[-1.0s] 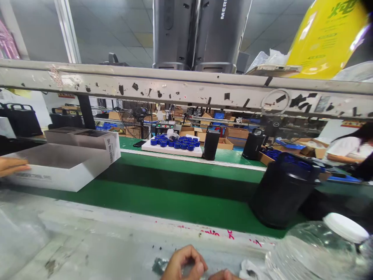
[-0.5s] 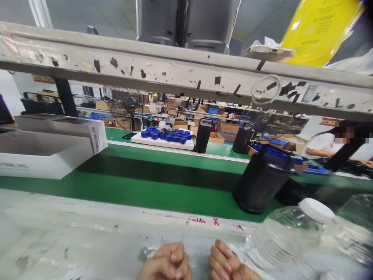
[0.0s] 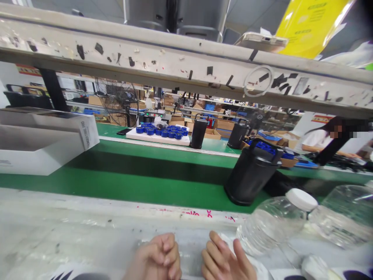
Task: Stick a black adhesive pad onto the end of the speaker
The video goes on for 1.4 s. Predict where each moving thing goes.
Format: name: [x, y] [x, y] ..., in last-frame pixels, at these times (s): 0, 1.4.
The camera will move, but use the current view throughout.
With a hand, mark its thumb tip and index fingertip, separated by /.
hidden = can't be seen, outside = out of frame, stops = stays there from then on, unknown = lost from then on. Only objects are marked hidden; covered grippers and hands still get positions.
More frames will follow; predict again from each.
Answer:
right hand: [236, 239]/[224, 252] [288, 217]/[372, 235]

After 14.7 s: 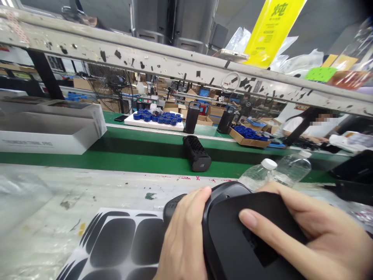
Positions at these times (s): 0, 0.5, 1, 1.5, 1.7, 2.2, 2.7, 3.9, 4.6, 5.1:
black portable speaker: [213, 222] [210, 222] [209, 222] [211, 221] [210, 221] [209, 219] stops
black adhesive pad: hidden hidden hidden [255, 234] [257, 234] [251, 231] [255, 233] [249, 231] stops
left hand: [220, 238]/[205, 190] [214, 236]/[200, 190] [208, 231]/[203, 190] [209, 233]/[205, 190] [206, 233]/[204, 189] [206, 229]/[203, 187] [212, 230]/[207, 187] [205, 228]/[204, 187] [205, 227]/[201, 186] [208, 229]/[201, 188]

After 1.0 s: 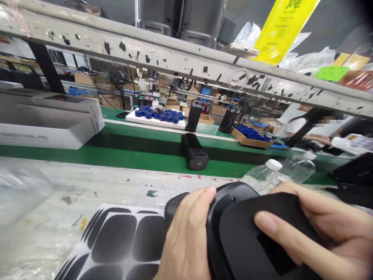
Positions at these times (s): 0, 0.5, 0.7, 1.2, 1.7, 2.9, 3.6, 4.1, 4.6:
black adhesive pad: hidden [266, 237] [268, 237] [262, 234] [266, 236] [261, 234] [258, 234] stops

